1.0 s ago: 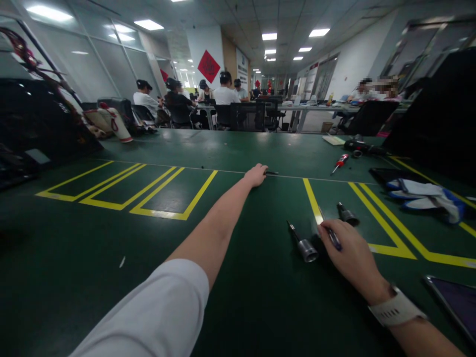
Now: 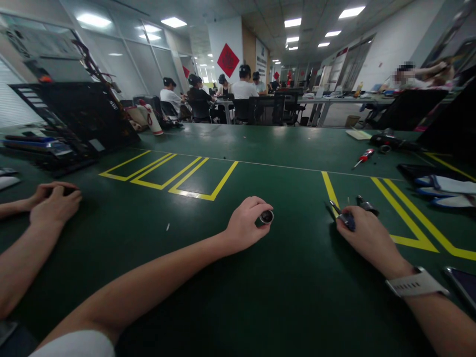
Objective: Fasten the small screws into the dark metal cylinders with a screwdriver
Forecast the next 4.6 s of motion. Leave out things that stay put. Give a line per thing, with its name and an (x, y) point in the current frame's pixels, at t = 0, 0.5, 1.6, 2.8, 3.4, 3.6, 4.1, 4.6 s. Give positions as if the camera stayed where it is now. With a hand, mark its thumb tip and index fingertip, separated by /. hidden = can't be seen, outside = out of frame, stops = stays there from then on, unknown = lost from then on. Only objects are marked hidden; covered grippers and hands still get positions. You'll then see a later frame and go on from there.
purple-handled screwdriver: (345, 220) (347, 219) (308, 242) (321, 218) (357, 220) (357, 221) (322, 238) (304, 267)
dark metal cylinder: (265, 218) (263, 238) (264, 234) (267, 238) (267, 239) (267, 239) (264, 232) (269, 243)
left hand: (268, 223)/(273, 211) (272, 243)/(277, 231) (278, 241)/(271, 237) (279, 245)/(273, 242) (278, 245)/(273, 243) (278, 245)/(273, 243) (279, 240)/(271, 238) (279, 246)/(273, 247)
right hand: (337, 221)/(340, 214) (338, 219)/(343, 214) (295, 238)/(293, 244) (319, 222)/(313, 217) (360, 226)/(345, 220) (365, 227)/(346, 223) (312, 230)/(310, 245) (288, 260)/(289, 277)

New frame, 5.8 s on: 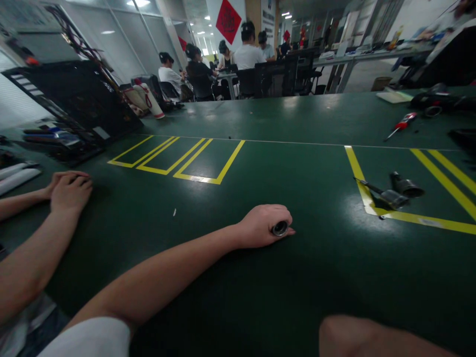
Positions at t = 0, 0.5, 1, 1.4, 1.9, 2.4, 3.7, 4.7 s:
purple-handled screwdriver: hidden hidden hidden (330, 264) (318, 236) (325, 261) (313, 239) (331, 259)

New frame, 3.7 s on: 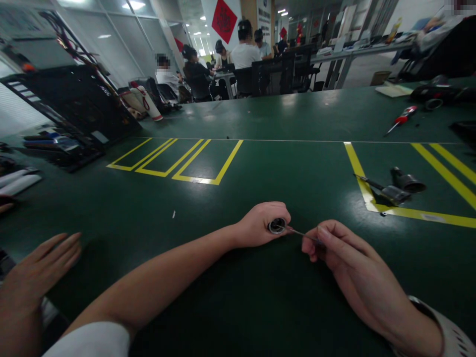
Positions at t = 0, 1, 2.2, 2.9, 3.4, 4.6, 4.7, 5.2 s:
purple-handled screwdriver: (312, 238) (331, 259) (316, 238) (321, 236) (326, 243) (336, 244) (336, 244) (340, 252)
dark metal cylinder: (277, 226) (280, 232) (277, 227) (279, 232) (280, 235) (278, 221) (279, 220) (280, 226)
left hand: (293, 233)/(283, 232) (291, 231)/(285, 234) (293, 230)/(284, 230) (284, 230)/(285, 232) (286, 230)/(285, 232) (294, 233)/(287, 222) (295, 232)/(288, 222) (289, 230)/(287, 227)
right hand: (319, 228)/(311, 242) (311, 248)/(311, 262) (321, 226)/(320, 240) (325, 222)/(324, 238) (317, 230)/(318, 248) (326, 229)/(330, 248) (326, 229)/(330, 248) (324, 244)/(324, 258)

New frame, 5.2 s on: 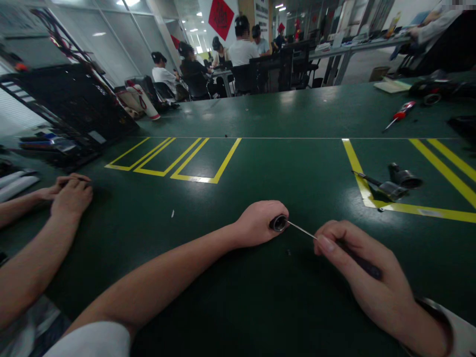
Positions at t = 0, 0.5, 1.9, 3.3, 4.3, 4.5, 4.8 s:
purple-handled screwdriver: (336, 248) (335, 248) (334, 245) (324, 240) (340, 242) (342, 248) (329, 260)
dark metal cylinder: (278, 223) (282, 232) (281, 232) (281, 234) (278, 220) (277, 216) (275, 223)
left hand: (287, 227)/(285, 224) (283, 231)/(285, 230) (285, 232)/(285, 232) (286, 233)/(286, 234) (292, 231)/(288, 222) (292, 228)/(288, 219) (285, 225)/(282, 226)
right hand: (321, 240)/(321, 254) (314, 239)/(318, 259) (316, 233)/(318, 252) (318, 225)/(321, 246) (331, 227)/(332, 246) (331, 237)/(330, 255) (317, 258)/(314, 270)

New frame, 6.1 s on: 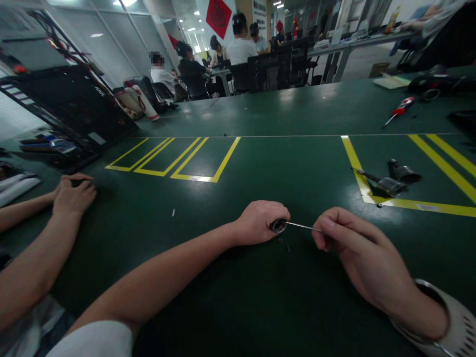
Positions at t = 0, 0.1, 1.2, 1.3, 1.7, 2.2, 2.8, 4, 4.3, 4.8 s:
purple-handled screwdriver: (327, 232) (335, 241) (331, 234) (330, 235) (329, 235) (332, 234) (284, 242) (404, 260) (453, 265) (433, 268)
dark metal cylinder: (278, 225) (277, 224) (281, 232) (280, 233) (280, 234) (277, 218) (244, 187) (286, 210) (296, 212) (307, 220)
left hand: (283, 226)/(284, 227) (283, 226)/(284, 226) (286, 226)/(283, 229) (287, 226)/(283, 230) (285, 225)/(283, 229) (285, 216)/(281, 216) (259, 180)/(250, 186) (316, 216)/(302, 205) (305, 228)/(305, 202) (312, 237)/(317, 208)
right hand: (320, 222)/(321, 242) (316, 234)/(317, 252) (319, 224)/(321, 243) (319, 219)/(322, 239) (322, 219)/(329, 237) (319, 218)/(326, 236) (282, 257)/(272, 252) (381, 263)/(359, 241) (422, 253)/(408, 266) (395, 260)/(390, 271)

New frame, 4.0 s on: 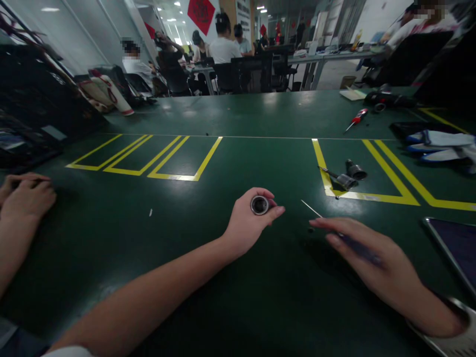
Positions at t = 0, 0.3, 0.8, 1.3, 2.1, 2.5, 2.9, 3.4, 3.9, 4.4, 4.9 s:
purple-handled screwdriver: (345, 238) (374, 238) (362, 242) (356, 256) (343, 287) (357, 272) (359, 272) (359, 269) (355, 283) (344, 278) (345, 250)
dark metal cylinder: (260, 205) (268, 206) (276, 213) (281, 220) (286, 228) (287, 231) (287, 233) (288, 234) (288, 232) (286, 229) (282, 224)
left hand: (283, 209)/(274, 200) (274, 219)/(275, 197) (280, 227)/(284, 202) (282, 235)/(289, 209) (290, 241)/(294, 219) (289, 243)/(298, 222) (289, 245)/(299, 224) (289, 248)/(300, 226) (290, 247)/(299, 224) (291, 241)/(294, 219) (286, 235)/(289, 215)
right hand: (331, 243)/(316, 227) (356, 231)/(349, 243) (339, 239)/(337, 249) unknown

